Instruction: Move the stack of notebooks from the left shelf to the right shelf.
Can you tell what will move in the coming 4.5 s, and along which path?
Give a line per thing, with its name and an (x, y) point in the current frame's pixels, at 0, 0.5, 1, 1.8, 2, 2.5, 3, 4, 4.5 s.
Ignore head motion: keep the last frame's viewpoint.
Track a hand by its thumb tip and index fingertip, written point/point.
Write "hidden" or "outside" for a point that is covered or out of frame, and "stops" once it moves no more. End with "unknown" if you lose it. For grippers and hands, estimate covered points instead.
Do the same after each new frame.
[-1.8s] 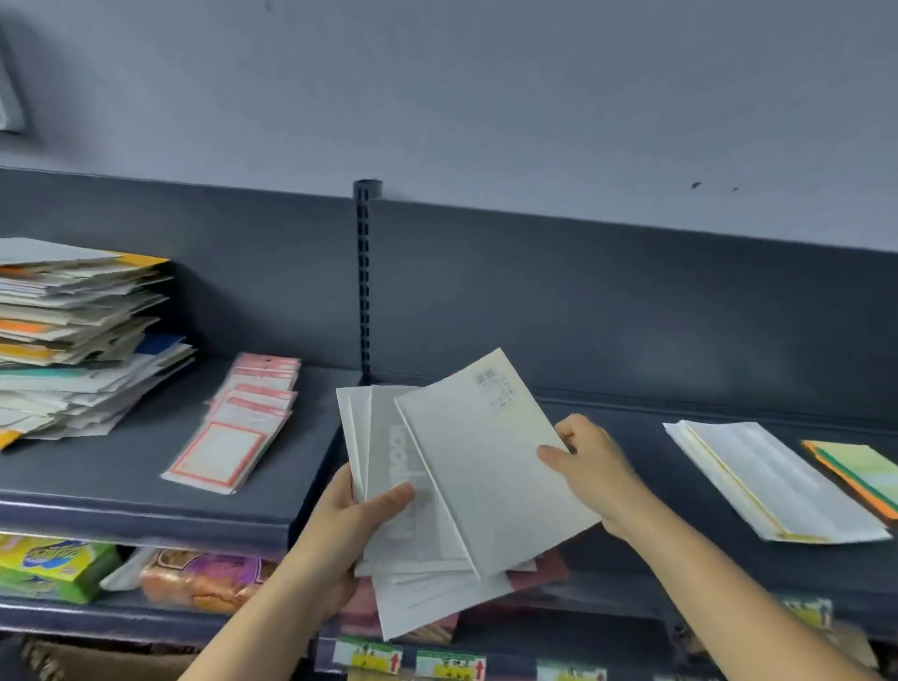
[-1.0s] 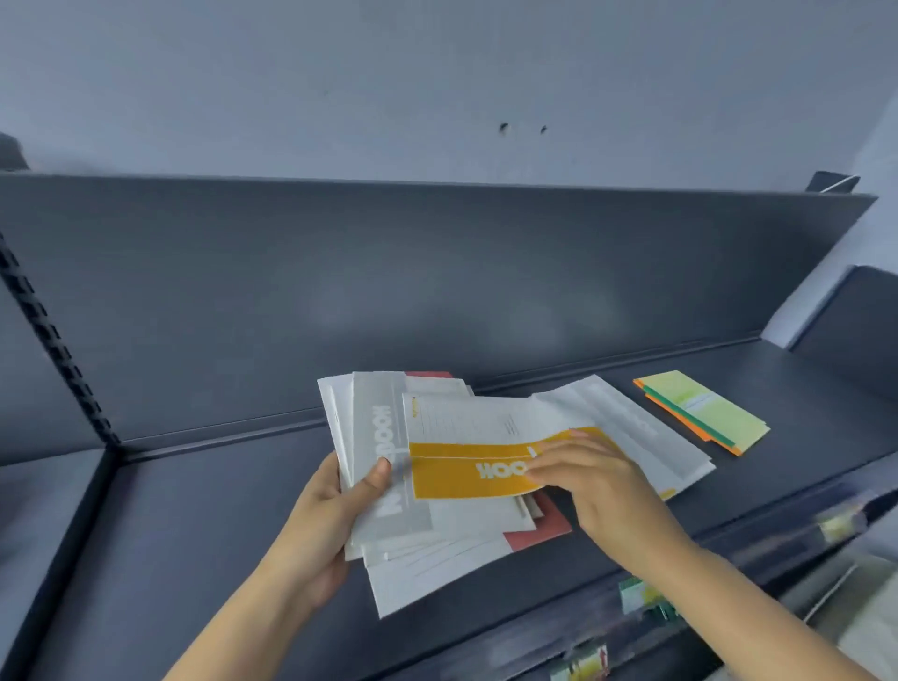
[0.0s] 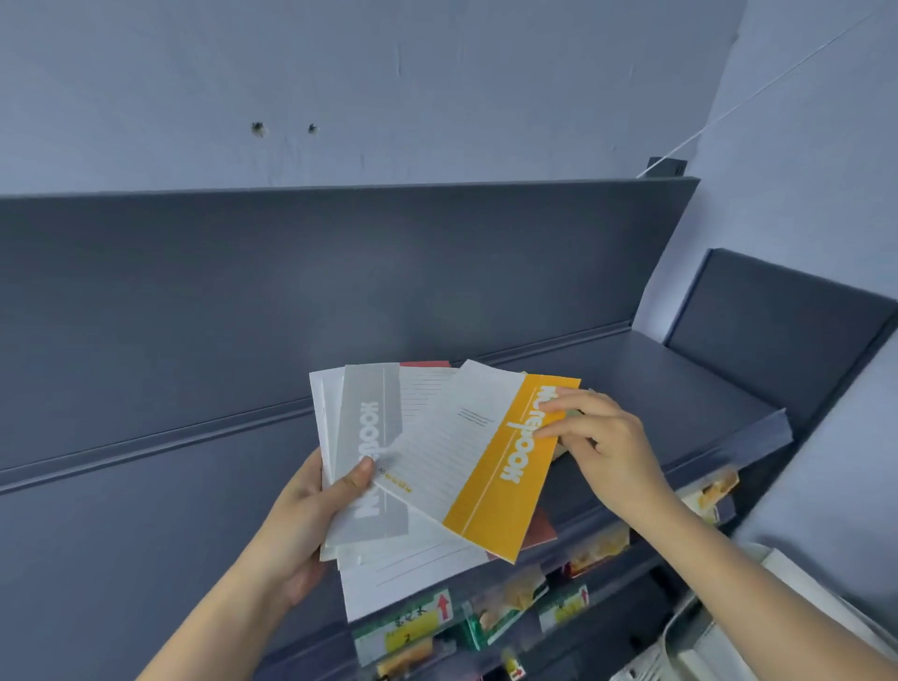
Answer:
yellow-striped white notebook: (477, 456) (481, 389) (506, 389) (613, 359) (631, 331) (609, 394) (660, 386) hidden hidden
gray-striped white notebook: (379, 442) (439, 419) (454, 403) (601, 427) (623, 405) (614, 466) (668, 442) hidden hidden
gray-striped white notebook: hidden hidden hidden (519, 378) (544, 368) (556, 379) (594, 394) hidden hidden
yellow-striped white notebook: hidden hidden hidden (516, 303) (530, 298) (538, 345) (539, 352) (611, 344) (613, 393)
large red-striped notebook: (421, 564) (501, 520) (503, 472) (527, 443) (552, 434) (565, 291) (572, 417) (595, 384) (533, 380)
left hand: (374, 465)/(383, 441) (469, 431)/(458, 405) (478, 396)/(463, 370) (495, 369)/(475, 349) (511, 362)/(489, 340) (550, 347)/(534, 343) (525, 347)/(515, 344) (570, 358)/(549, 352) (505, 371)/(491, 360)
right hand: (560, 426)/(533, 433) (478, 419)/(475, 429) (513, 374)/(533, 356) (637, 349)/(628, 352) (649, 334)/(633, 339) (625, 387)/(614, 387) (675, 370)/(664, 368) (629, 349)/(625, 345) (596, 363)/(596, 352)

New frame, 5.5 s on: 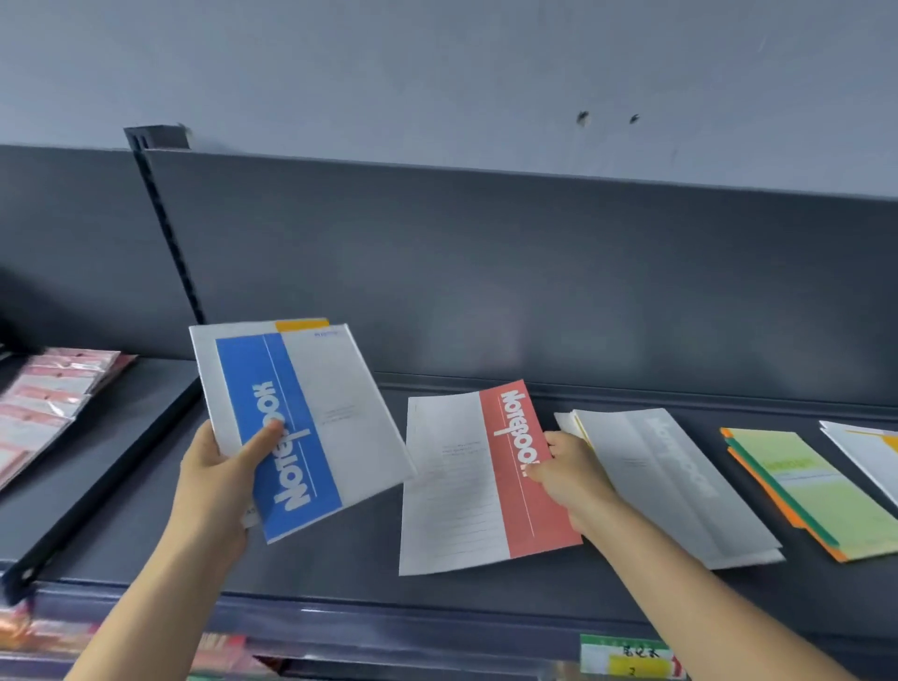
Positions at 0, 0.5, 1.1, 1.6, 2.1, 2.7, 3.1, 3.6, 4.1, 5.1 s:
blue-striped white notebook: (312, 425) (553, 441) (708, 459) (758, 417) (775, 484) (672, 473) (670, 494) (675, 485) outside outside
yellow-striped white notebook: (274, 329) (525, 336) (654, 364) (624, 462) (634, 509) (743, 513) (755, 512) hidden hidden hidden
stack of gray-striped notebooks: (673, 484) (673, 484) (673, 484) (673, 484) (673, 484) (673, 484) (681, 506) (683, 492) outside outside
bunch of small green and orange notebooks: (811, 489) (811, 489) (811, 489) (811, 489) (811, 489) (811, 489) (811, 489) (811, 489) (846, 493) (817, 490)
left hand: (279, 417)/(263, 408) (527, 430)/(508, 426) (643, 437)/(655, 455) (603, 447)/(612, 453) (591, 445)/(586, 440) (608, 452)/(608, 443) (622, 495)/(595, 478) (626, 502)/(620, 486) (847, 488)/(814, 463) (558, 484)/(539, 456)
right hand: (527, 460)/(521, 450) (578, 457)/(587, 434) (729, 470)/(727, 451) (804, 433)/(794, 415) (804, 442)/(776, 434) (736, 407)/(731, 368) (698, 495)/(708, 495) (704, 477)/(704, 465) outside (651, 459)/(627, 425)

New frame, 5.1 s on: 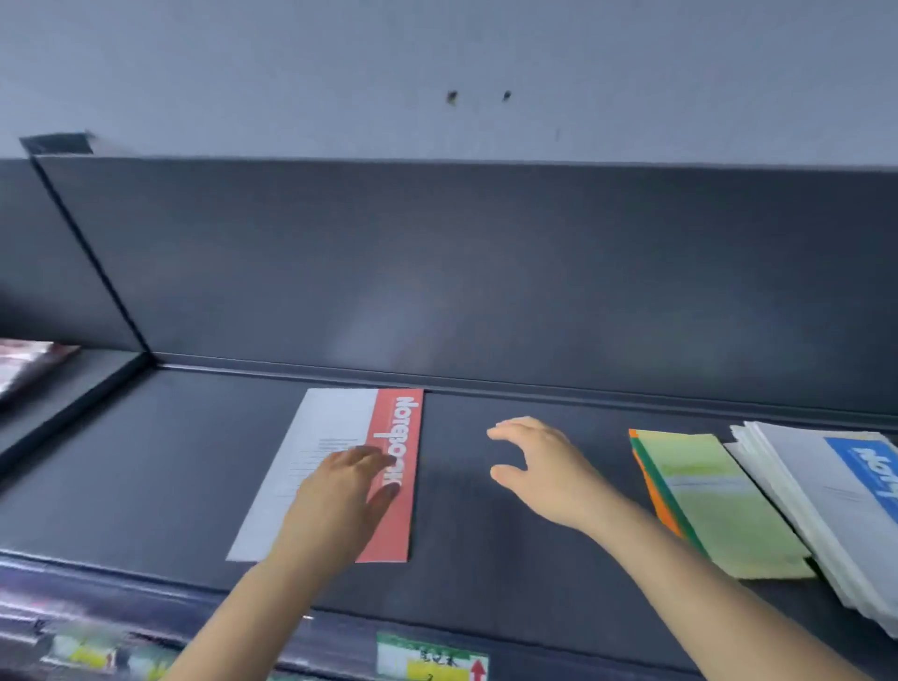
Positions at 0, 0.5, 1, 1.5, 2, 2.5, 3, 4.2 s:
large red-striped notebook: (341, 468) (426, 468) (560, 492) hidden hidden hidden hidden hidden
left hand: (397, 479)/(394, 450) (313, 515)/(340, 491) (289, 496)/(314, 469) outside outside outside outside outside
right hand: (493, 458)/(486, 421) (386, 513)/(403, 472) (464, 507)/(457, 473) (99, 446)/(90, 413) outside outside outside outside

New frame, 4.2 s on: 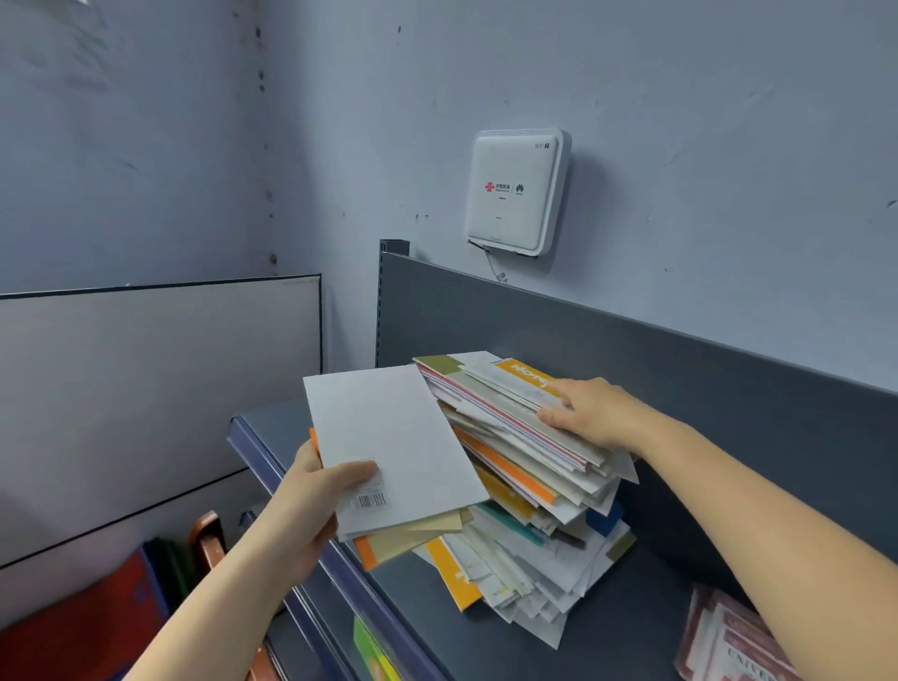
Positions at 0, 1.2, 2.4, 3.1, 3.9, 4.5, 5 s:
gray-striped notebook with white barcode back: (393, 447) outside hidden hidden hidden hidden hidden
pair of small yellow Gambit notebooks: (400, 534) outside hidden hidden hidden hidden hidden
bunch of yellow-striped white notebooks: (526, 382) outside hidden hidden hidden hidden hidden
left hand: (373, 468)/(360, 434) outside unknown
right hand: (538, 408)/(541, 401) outside unknown

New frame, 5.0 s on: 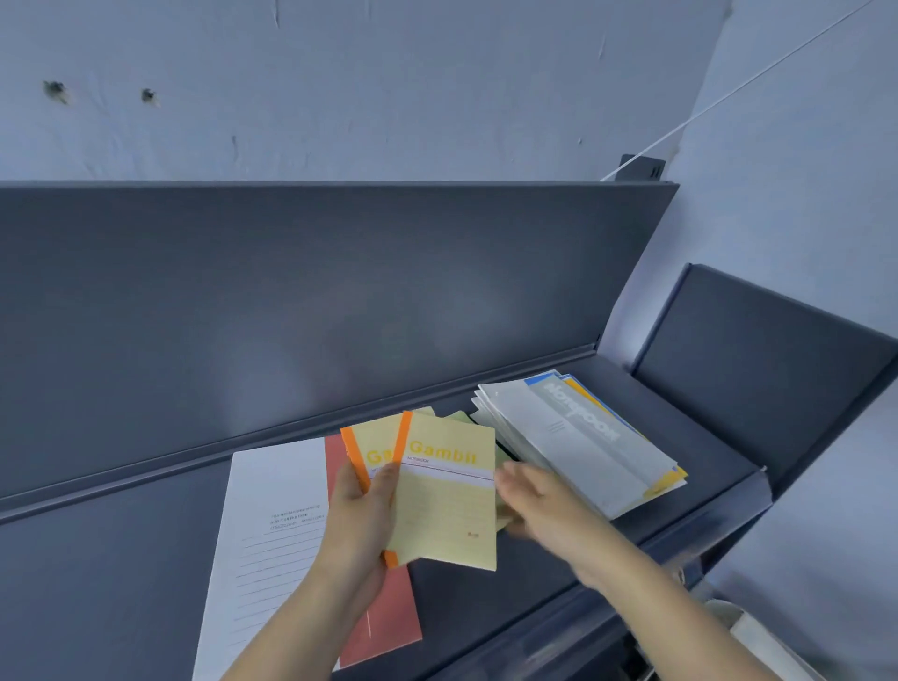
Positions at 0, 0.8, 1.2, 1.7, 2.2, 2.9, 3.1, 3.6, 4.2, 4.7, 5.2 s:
large red-striped notebook: (288, 548) (288, 548) (305, 565) hidden hidden hidden hidden hidden hidden hidden hidden
pair of small yellow Gambit notebooks: (428, 487) (459, 486) (467, 473) stops
left hand: (390, 460)/(398, 448) (338, 523)/(349, 499) outside/(16, 640) unknown
right hand: (490, 473)/(478, 472) (490, 452)/(479, 458) (271, 529)/(267, 518) unknown

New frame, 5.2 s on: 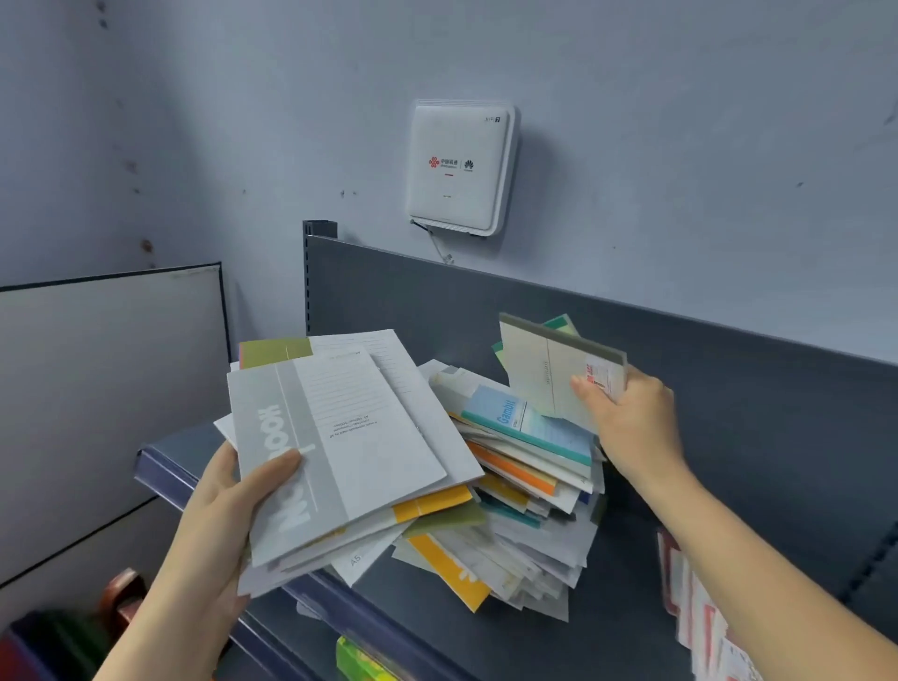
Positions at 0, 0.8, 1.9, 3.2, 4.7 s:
bunch of gray, olive and yellow notebooks: (348, 449) (321, 526) (362, 491) outside outside
bunch of small green, gray and blue Gambit notebooks: (558, 368) (509, 406) (575, 378) outside outside
left hand: (298, 455)/(297, 422) (284, 544)/(262, 499) (324, 506)/(292, 457) outside outside
right hand: (579, 371)/(577, 359) (467, 457)/(495, 409) (579, 358)/(598, 369) unknown

